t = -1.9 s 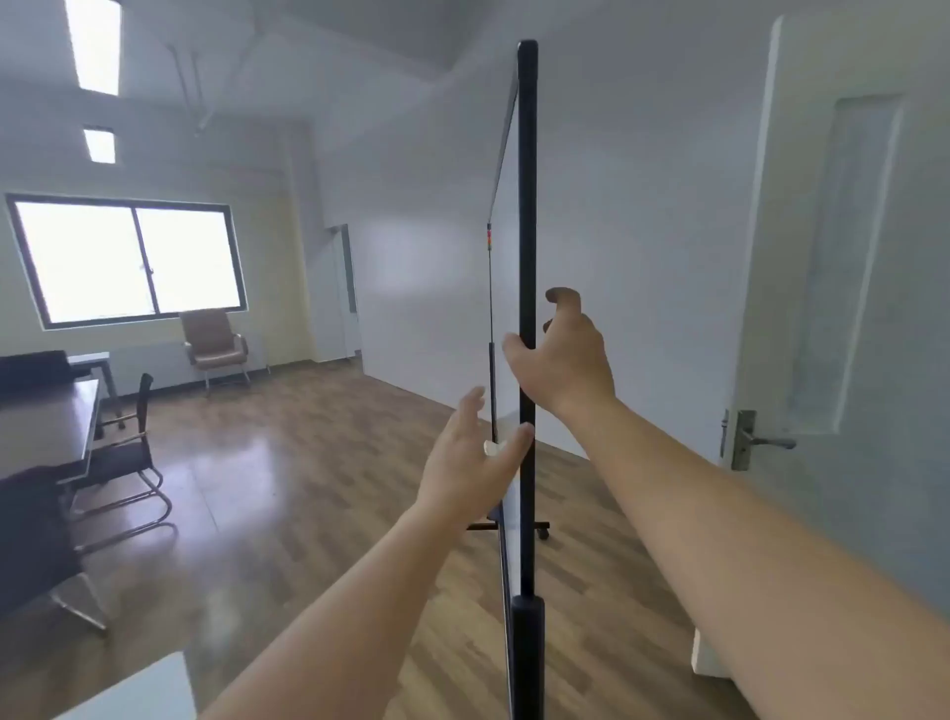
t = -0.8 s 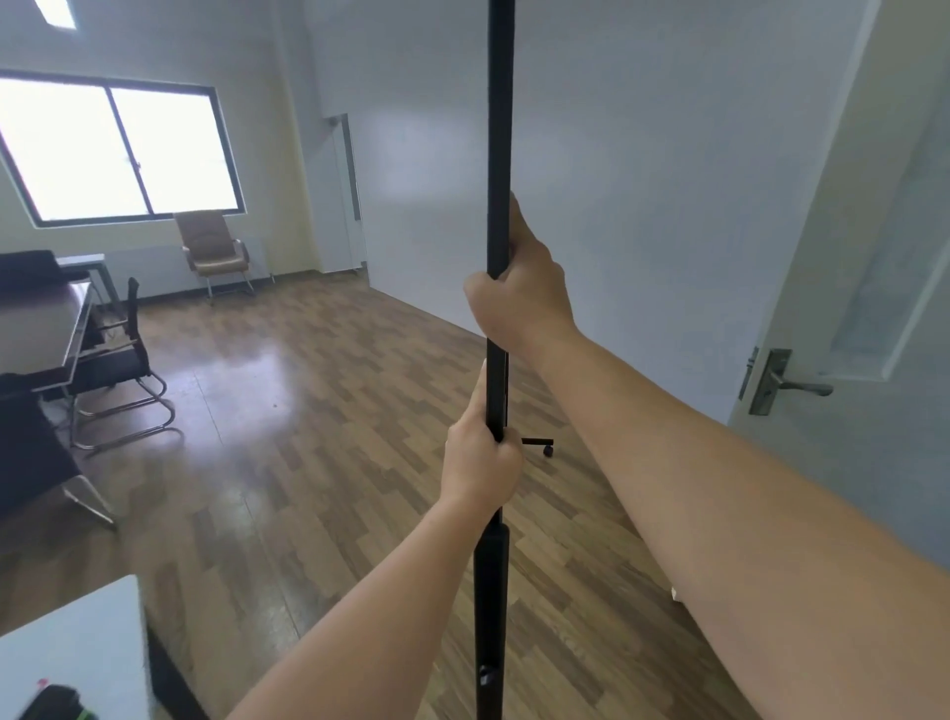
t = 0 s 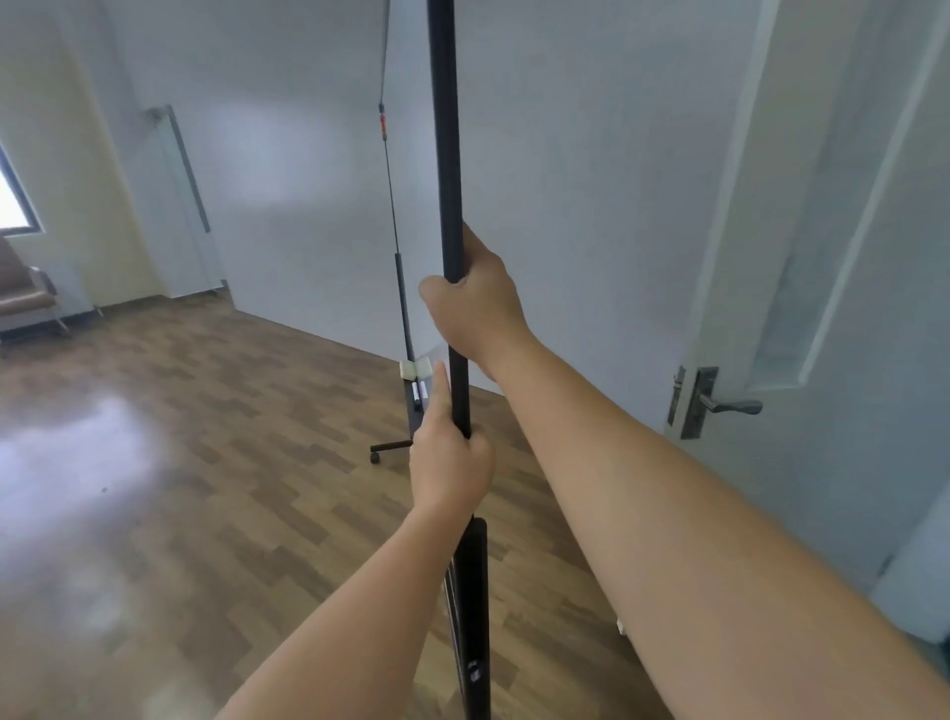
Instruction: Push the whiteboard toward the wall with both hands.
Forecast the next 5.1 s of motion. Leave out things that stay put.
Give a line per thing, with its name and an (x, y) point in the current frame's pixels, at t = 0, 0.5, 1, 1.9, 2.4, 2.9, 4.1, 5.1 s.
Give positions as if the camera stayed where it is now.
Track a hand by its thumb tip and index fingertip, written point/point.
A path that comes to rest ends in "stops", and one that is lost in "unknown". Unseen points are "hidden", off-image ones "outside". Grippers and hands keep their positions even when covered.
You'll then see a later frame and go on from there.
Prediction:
black-framed rolling whiteboard: (439, 344) (456, 302) (467, 268) (451, 229) (445, 224) (429, 213) (389, 205) (358, 197)
left hand: (468, 438)/(441, 355) (464, 352)/(445, 298) (471, 302)/(461, 268) (461, 258)/(447, 236) (450, 244)/(441, 225) (436, 235)/(424, 219) (395, 221)/(384, 207) (366, 214)/(354, 201)
right hand: (441, 285)/(420, 228) (446, 264)/(436, 215) (458, 237)/(450, 201) (452, 214)/(446, 196) (442, 207)/(434, 190) (429, 200)/(429, 188) (386, 193)/(379, 181) (359, 189)/(356, 183)

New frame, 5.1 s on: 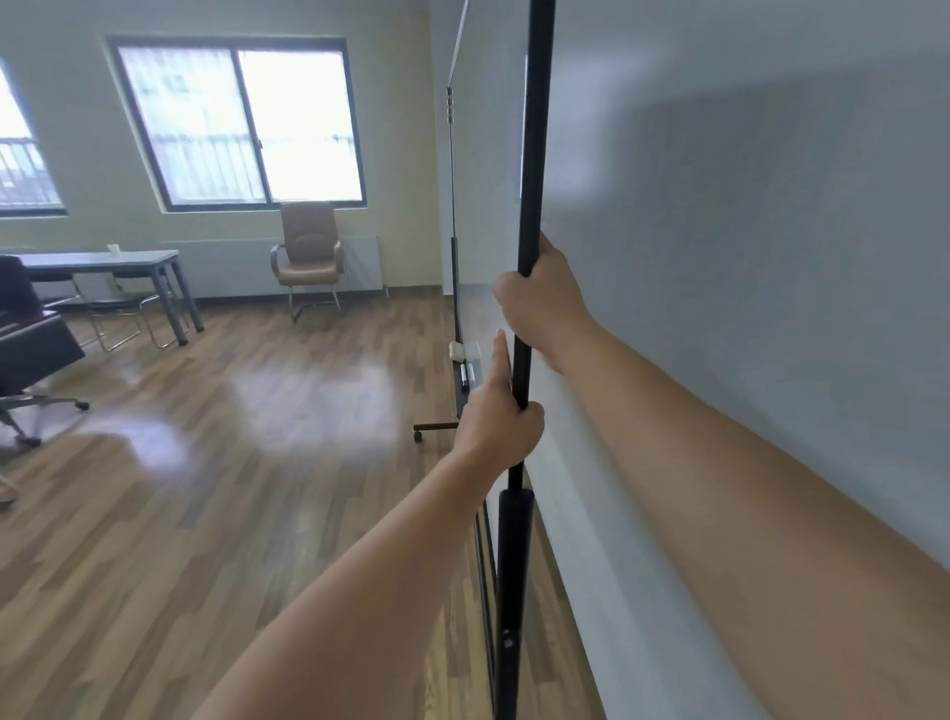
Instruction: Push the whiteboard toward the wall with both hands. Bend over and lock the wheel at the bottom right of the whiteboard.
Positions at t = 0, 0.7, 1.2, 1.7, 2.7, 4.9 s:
black-framed rolling whiteboard: (502, 327) (493, 262) (480, 246) (476, 233) (467, 220) (471, 435)
left hand: (522, 414)/(499, 329) (511, 308)/(497, 259) (490, 276)/(478, 240) (484, 251)/(475, 223) (476, 241)/(470, 236) (424, 480)/(423, 485)
right hand: (514, 286)/(502, 245) (506, 227)/(498, 204) (485, 213)/(478, 195) (477, 201)/(470, 185) (463, 211)/(462, 205) (417, 500)/(418, 501)

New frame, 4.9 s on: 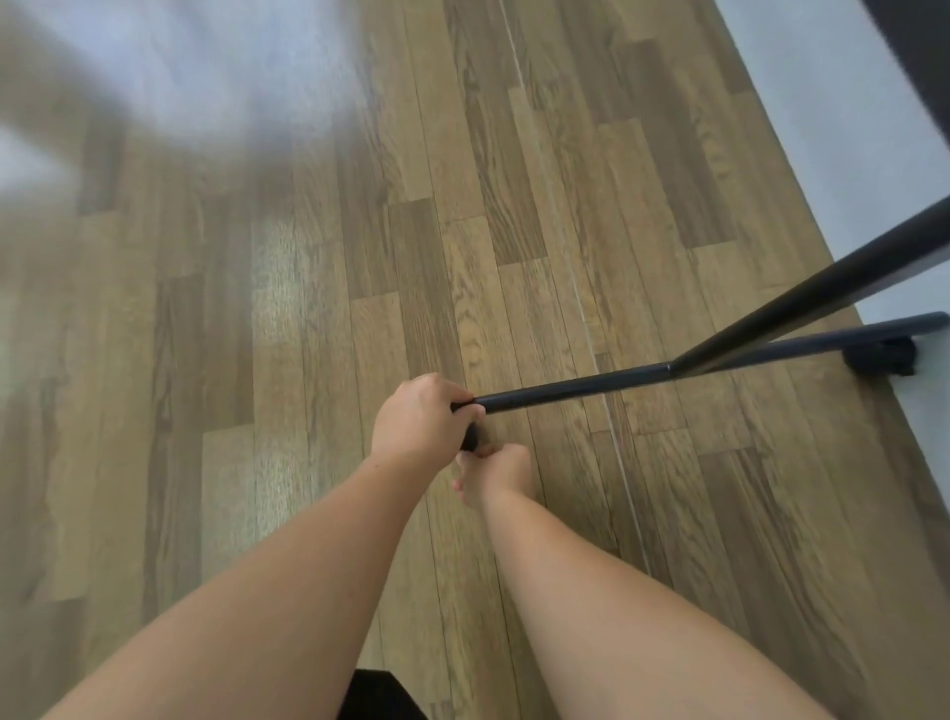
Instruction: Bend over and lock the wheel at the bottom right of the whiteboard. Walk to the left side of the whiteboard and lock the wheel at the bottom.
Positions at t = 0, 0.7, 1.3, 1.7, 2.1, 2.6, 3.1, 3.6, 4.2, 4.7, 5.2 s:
left hand: (475, 401)/(471, 410) (811, 409)/(799, 388) (833, 374)/(851, 344) (820, 389)/(853, 325) (819, 386)/(849, 330) outside unknown
right hand: (455, 454)/(459, 464) (754, 414)/(743, 418) (884, 398)/(915, 358) (836, 374)/(902, 349) (835, 387)/(887, 368) outside unknown

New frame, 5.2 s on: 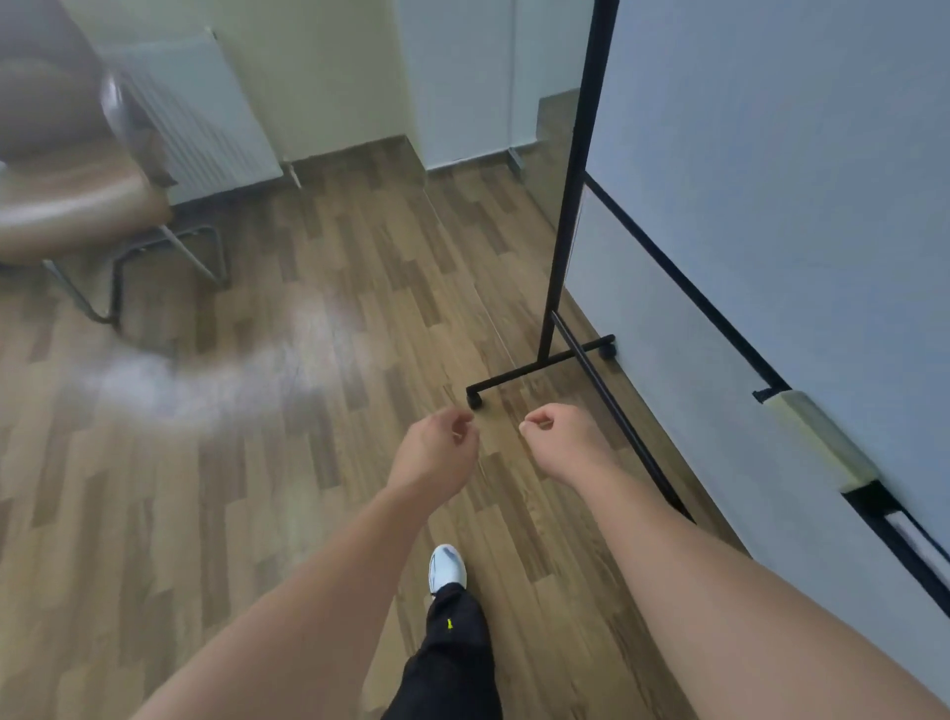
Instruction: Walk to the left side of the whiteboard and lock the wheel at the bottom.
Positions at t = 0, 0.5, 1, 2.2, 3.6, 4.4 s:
left hand: (473, 422)/(473, 416) (461, 387)/(463, 380) (475, 392)/(482, 387) (528, 371)/(525, 358) (553, 376)/(532, 355) (547, 377)/(532, 358)
right hand: (524, 420)/(523, 418) (484, 390)/(479, 393) (478, 413)/(478, 408) (545, 379)/(552, 370) (589, 357)/(610, 346) (567, 361)/(589, 357)

